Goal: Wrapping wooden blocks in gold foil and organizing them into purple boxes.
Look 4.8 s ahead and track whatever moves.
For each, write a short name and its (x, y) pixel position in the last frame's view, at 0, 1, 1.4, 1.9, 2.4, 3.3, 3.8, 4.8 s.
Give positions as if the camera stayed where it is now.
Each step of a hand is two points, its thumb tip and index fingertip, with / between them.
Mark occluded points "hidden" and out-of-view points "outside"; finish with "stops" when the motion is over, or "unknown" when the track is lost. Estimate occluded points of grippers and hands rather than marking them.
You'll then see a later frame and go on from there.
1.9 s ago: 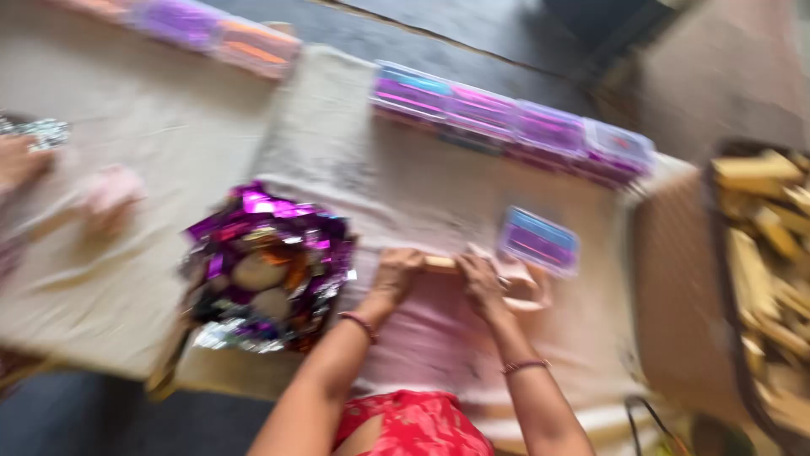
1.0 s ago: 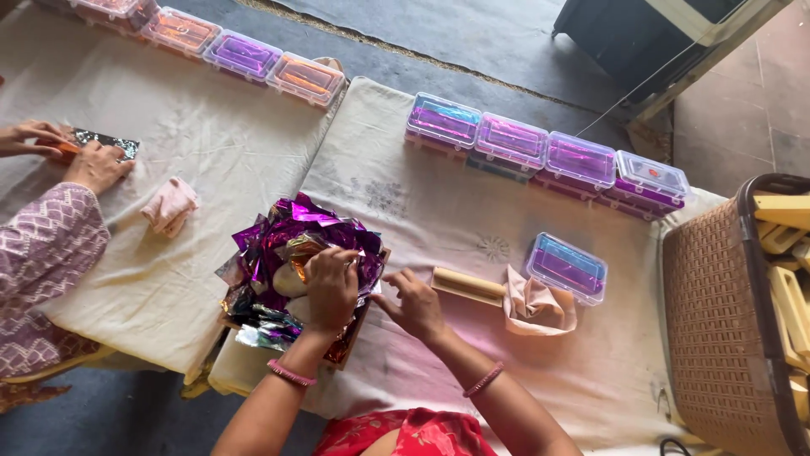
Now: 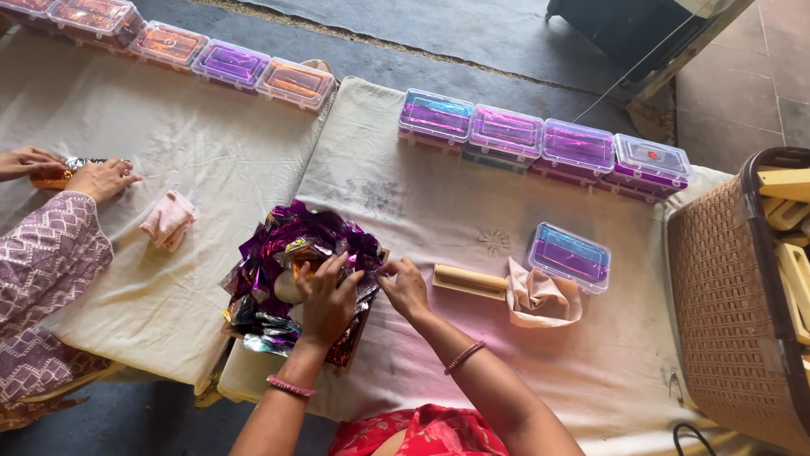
orange foil scrap: (302, 270) (375, 259) (403, 255) (436, 277) (524, 278) hidden hidden hidden
left hand: (355, 288)/(359, 275) (308, 293)/(304, 267) (360, 267)/(360, 251) (419, 280)/(421, 275) (421, 294)/(425, 288) (371, 244)/(373, 237) (319, 275)/(307, 256) (316, 283)/(317, 261)
right hand: (378, 277)/(381, 274) (341, 270)/(337, 252) (422, 251)/(418, 242) (441, 285)/(436, 268) (508, 291)/(505, 280) (784, 338)/outside (360, 291)/(346, 272) (336, 265)/(340, 246)

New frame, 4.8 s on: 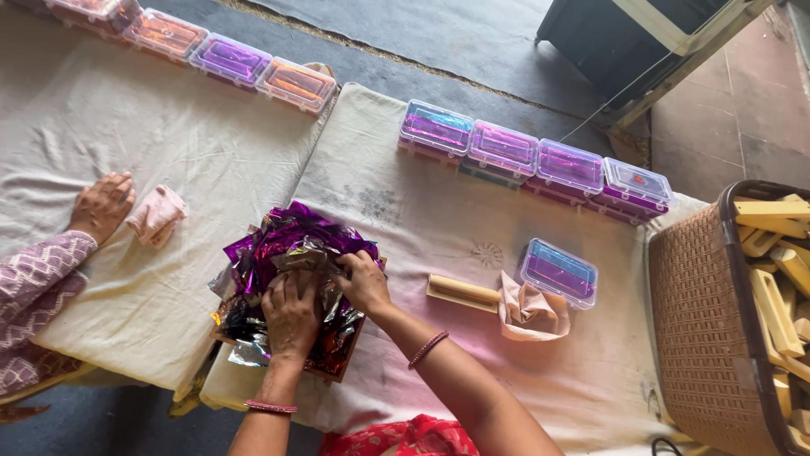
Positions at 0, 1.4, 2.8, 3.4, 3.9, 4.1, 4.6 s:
wooden block: (463, 293) (470, 291) (452, 325) hidden hidden hidden hidden
purple and silver foil sheet: hidden (422, 293) (452, 300) (457, 321) (456, 320) (455, 321) (457, 313)
left hand: (310, 296)/(312, 273) (393, 281)/(404, 268) (421, 302)/(416, 276) (439, 333)/(435, 318) (443, 335)/(438, 314) (443, 339)/(436, 319) (449, 328)/(446, 316)
right hand: (331, 278)/(337, 258) (470, 307)/(478, 282) (481, 340)/(477, 320) (481, 335)/(485, 320) (474, 350)/(482, 316) (469, 349)/(476, 315) (476, 320)/(480, 311)

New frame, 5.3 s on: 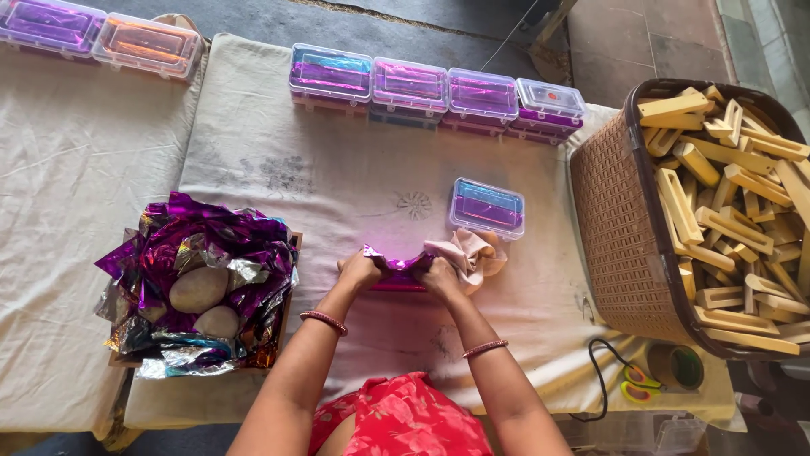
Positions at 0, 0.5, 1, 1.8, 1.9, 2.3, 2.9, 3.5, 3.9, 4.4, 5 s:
purple and silver foil sheet: (399, 269) (392, 253) (393, 251) (395, 256) (397, 255) (408, 272) (407, 266) (397, 256) (398, 253) stops
left hand: (388, 271)/(381, 266) (390, 274)/(385, 272) (385, 286)/(390, 277) (379, 290)/(386, 279) (380, 286)/(387, 277) (373, 288)/(375, 285) (386, 292)/(390, 273) (388, 295)/(393, 256) (392, 285)/(384, 270) (387, 274)/(388, 257) (388, 252)/(372, 216)
right hand: (414, 271)/(420, 269) (408, 288)/(397, 277) (407, 291)/(398, 271) (421, 253)/(406, 251) (431, 243)/(412, 243) (433, 300)/(444, 287) (436, 287)/(430, 273) (430, 284)/(421, 273) (427, 274)/(419, 269) (414, 281)/(407, 269) (414, 273)/(405, 262)

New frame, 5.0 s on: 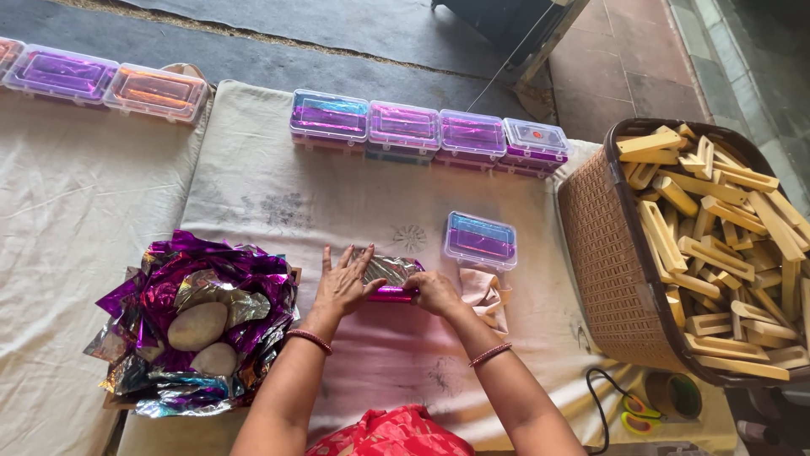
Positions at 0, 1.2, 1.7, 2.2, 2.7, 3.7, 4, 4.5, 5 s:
wooden block: hidden (397, 280) (394, 291) (394, 285) (391, 276) (389, 280) (387, 284) (402, 281) (445, 298)
purple and silver foil sheet: (391, 277) (397, 278) (394, 291) (394, 285) (391, 276) (389, 280) (387, 284) (402, 281) (445, 298)
left hand: (386, 280)/(370, 245) (378, 285)/(386, 267) (378, 300)/(380, 286) (376, 287)/(379, 278) (383, 278)/(383, 270) (379, 283)/(379, 275) (373, 280)/(376, 277) (373, 285)/(381, 271) (435, 292)/(435, 286)
right hand: (412, 300)/(402, 289) (411, 287)/(400, 277) (410, 307)/(400, 281) (401, 296)/(401, 275) (407, 279)/(399, 266) (406, 284)/(397, 275) (405, 283)/(398, 269) (426, 294)/(427, 279) (445, 311)/(449, 289)

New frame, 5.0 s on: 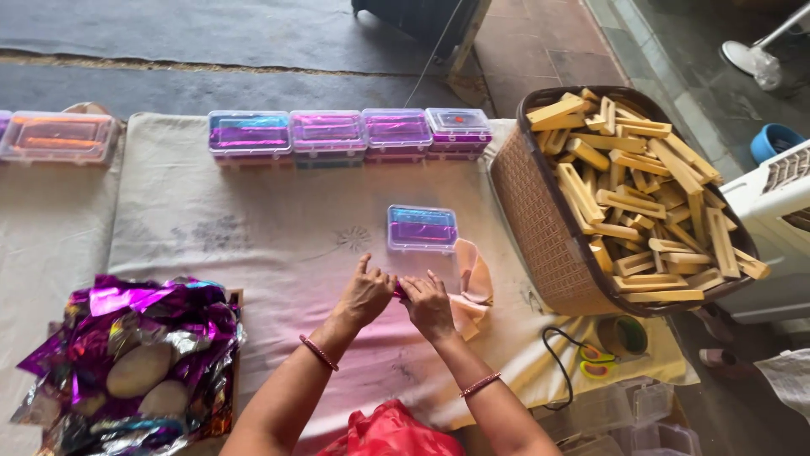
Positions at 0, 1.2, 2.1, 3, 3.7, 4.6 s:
wooden block: (399, 289) (409, 241) (408, 236) hidden hidden hidden
purple and silver foil sheet: (399, 289) (409, 241) (408, 236) hidden hidden hidden
left hand: (389, 285)/(388, 279) (388, 234)/(395, 226) (390, 238)/(399, 231) (384, 243)/(394, 235) (395, 249)/(394, 234) (388, 251)/(389, 240)
right hand: (401, 301)/(401, 279) (428, 249)/(421, 237) (422, 244)/(415, 232) (435, 253)/(434, 238) (439, 249)/(439, 236) (438, 253)/(438, 243)

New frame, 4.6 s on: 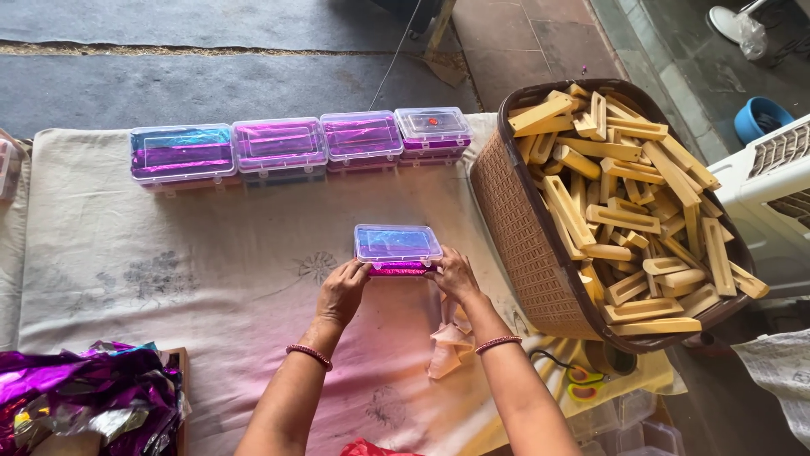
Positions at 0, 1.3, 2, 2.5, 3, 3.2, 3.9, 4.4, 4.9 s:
clear plastic box with blue and purple wrapped blocks: (397, 250) (402, 243) (403, 244) (402, 244) (403, 246) (405, 247) (403, 244) (397, 257) (304, 277)
left hand: (368, 277)/(369, 264) (374, 268)/(376, 255) (370, 265)/(374, 255) (369, 263)/(372, 258) (384, 272)/(375, 224) (380, 278)/(379, 257) (375, 265)/(363, 243) (375, 283)/(368, 261) (312, 285)/(271, 315)
right hand: (423, 275)/(423, 263) (427, 268)/(432, 253) (427, 268)/(434, 256) (428, 268)/(432, 255) (425, 277)/(428, 255) (428, 269)/(439, 254) (432, 263)/(449, 230) (431, 285)/(429, 260) (343, 297)/(342, 280)

